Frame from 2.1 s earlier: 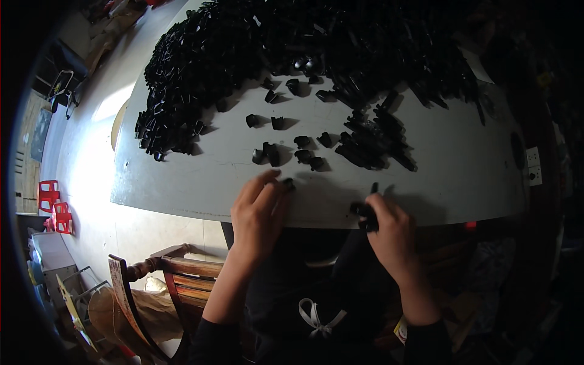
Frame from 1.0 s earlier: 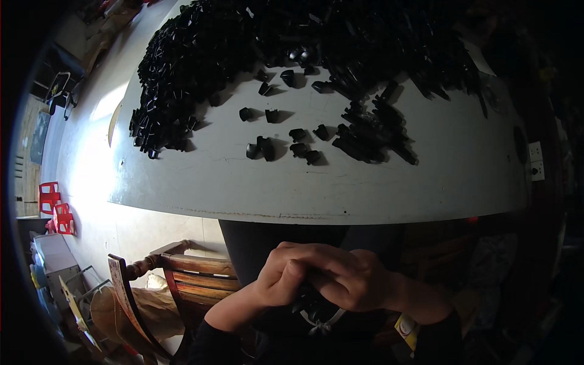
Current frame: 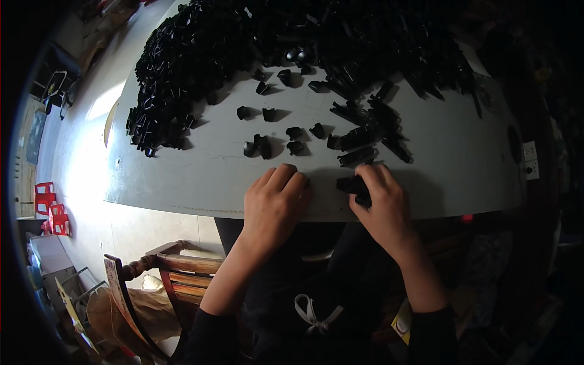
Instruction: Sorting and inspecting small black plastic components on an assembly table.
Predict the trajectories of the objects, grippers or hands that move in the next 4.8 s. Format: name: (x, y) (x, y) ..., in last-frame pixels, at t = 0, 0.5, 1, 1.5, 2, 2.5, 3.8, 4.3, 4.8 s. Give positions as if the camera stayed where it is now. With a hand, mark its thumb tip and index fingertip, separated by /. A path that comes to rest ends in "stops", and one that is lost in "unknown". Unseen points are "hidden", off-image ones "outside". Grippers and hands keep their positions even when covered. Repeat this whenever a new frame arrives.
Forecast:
small black plastic cap: (306, 183) (306, 205) (312, 228) (319, 235) hidden hidden hidden hidden hidden
small black plastic cap: (295, 147) (295, 147) (295, 147) (295, 147) (295, 147) (295, 147) (316, 211) (325, 231) hidden
long black plastic clip: (352, 186) (350, 210) (364, 253) (367, 263) hidden hidden hidden hidden hidden
long black plastic clip: (358, 156) (358, 156) (358, 156) (358, 156) (358, 156) (358, 156) (354, 217) (342, 232) hidden
long black plastic clip: (356, 166) (358, 175) (333, 227) (338, 235) hidden hidden hidden hidden hidden
left hand: (304, 188)/(299, 183) (306, 215)/(302, 211) (306, 239)/(305, 233) (307, 245)/(308, 241) (304, 269)/(334, 268) (319, 302)/(337, 296) (311, 222)/(309, 214) (316, 243)/(312, 237) (325, 265)/(342, 273)
right hand: (355, 194)/(360, 172) (358, 207)/(358, 191) (355, 235)/(350, 218) (354, 247)/(350, 230) (328, 282)/(321, 273) (320, 296)/(308, 286) (356, 222)/(359, 202) (352, 246)/(352, 225) (322, 268)/(317, 258)

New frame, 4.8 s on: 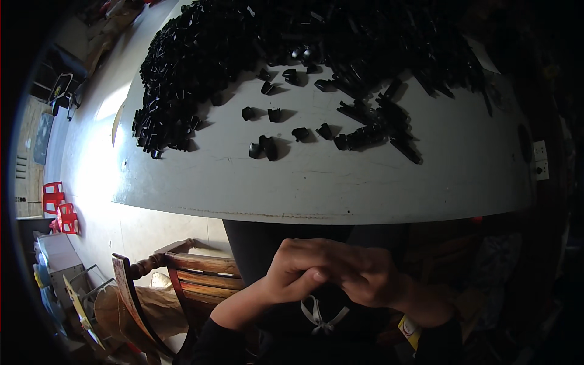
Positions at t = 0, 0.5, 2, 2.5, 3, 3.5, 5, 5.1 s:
small black plastic cap: (340, 142) (340, 142) (340, 142) (341, 142) (328, 170) (322, 222) hidden hidden
left hand: (327, 271)/(346, 277) (266, 170)/(283, 152) (306, 264)/(348, 270) (336, 164)/(334, 154) (321, 177)/(320, 170) (315, 232)/(313, 226) (314, 275)/(346, 272) (312, 279)/(347, 279)
right hand: (327, 271)/(322, 262) (355, 158)/(365, 150) (326, 274)/(315, 259) (378, 156)/(386, 140) (382, 161)/(372, 151) (357, 232)/(354, 210) (333, 280)/(325, 270) (332, 282)/(323, 273)

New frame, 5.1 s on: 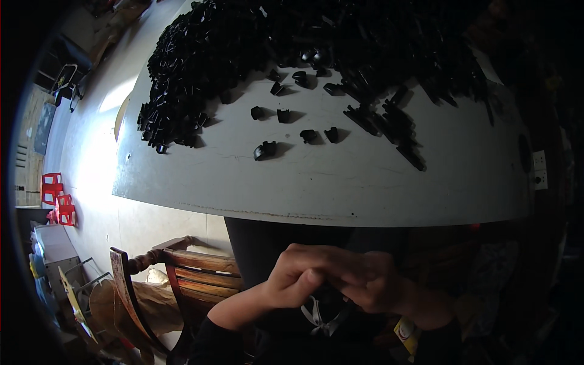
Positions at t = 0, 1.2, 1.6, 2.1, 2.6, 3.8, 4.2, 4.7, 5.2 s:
small black plastic cap: (260, 153) (300, 198) (325, 228) (330, 240) (333, 244) hidden hidden hidden hidden
small black plastic cap: (269, 148) (269, 148) (269, 148) (269, 148) (269, 148) (306, 201) (322, 229) hidden hidden
long black plastic clip: (412, 158) (412, 191) (359, 236) (358, 239) (357, 243) hidden hidden hidden hidden
long black plastic clip: (362, 122) (362, 122) (362, 122) (362, 122) (362, 122) (362, 122) (362, 122) (362, 122) (362, 135)
long black plastic clip: hidden (385, 130) (385, 130) (385, 130) (385, 130) (362, 198) (344, 233) hidden hidden
left hand: (319, 274)/(350, 276) (304, 208)/(297, 187) (327, 241)/(318, 210) (329, 250)/(323, 225) (335, 259)/(328, 232) (296, 209)/(301, 198) (315, 239)/(311, 211) (327, 264)/(359, 250) (310, 151)/(304, 144)
right hand: (334, 281)/(326, 271) (398, 192)/(409, 187) (358, 244)/(360, 220) (353, 253)/(359, 236) (347, 257)/(354, 238) (368, 198)/(373, 178) (345, 239)/(347, 222) (319, 268)/(311, 260) (374, 138)/(358, 126)

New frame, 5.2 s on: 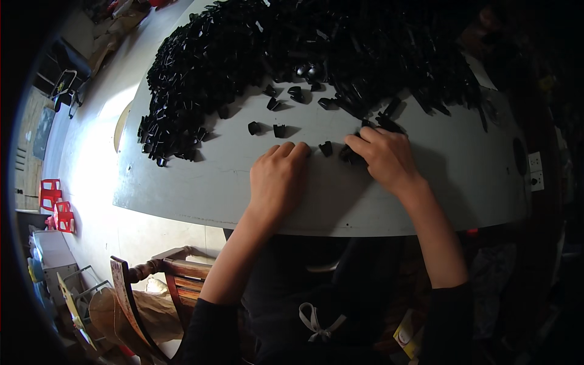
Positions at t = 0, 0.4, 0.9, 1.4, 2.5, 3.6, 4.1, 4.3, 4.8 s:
small black plastic cap: (307, 150) (319, 201) (327, 230) hidden hidden hidden hidden hidden hidden
small black plastic cap: (326, 149) (326, 149) (326, 149) (326, 149) (327, 224) hidden hidden hidden hidden
small black plastic cap: hidden (369, 133) (369, 133) (369, 133) (369, 133) (369, 133) (373, 125) (369, 143) (348, 214)
long black plastic clip: (352, 149) (345, 206) (342, 231) hidden hidden hidden hidden hidden hidden
long black plastic clip: (393, 148) (393, 148) (393, 148) (393, 148) (350, 229) hidden hidden hidden hidden
long black plastic clip: hidden hidden hidden hidden (391, 135) (391, 135) (393, 140) (395, 162) (380, 217)
left hand: (304, 164)/(299, 158) (312, 217)/(313, 209) (316, 240)/(318, 236) (333, 234)/(348, 233) (326, 237)/(333, 201) (333, 237)/(355, 230) (370, 138)/(367, 128) (360, 148)/(356, 140) (334, 226)/(338, 218)
right hand: (366, 150)/(350, 139) (360, 226)/(353, 202) (364, 242)/(350, 224) (330, 255)/(328, 251) (360, 238)/(359, 221) (338, 256)/(334, 249) (386, 146)/(391, 135) (392, 173)/(395, 155) (375, 229)/(378, 210)

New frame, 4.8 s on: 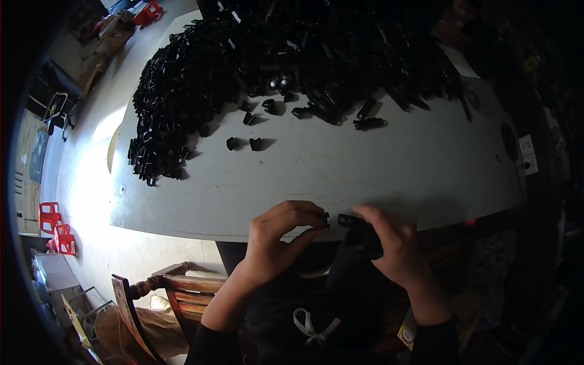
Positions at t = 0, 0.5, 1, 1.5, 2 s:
small black plastic cap: (324, 220) (323, 234) (323, 244) hidden hidden
long black plastic clip: (351, 222) (339, 235) (337, 246) hidden hidden
left hand: (317, 232)/(319, 224) (319, 245)/(318, 240) (320, 257)/(316, 250) (305, 286)/(332, 283) (268, 153)/(263, 131)
right hand: (360, 232)/(360, 213) (352, 248)/(357, 227) (349, 253)/(347, 237) (311, 289)/(315, 288) (330, 198)/(335, 174)

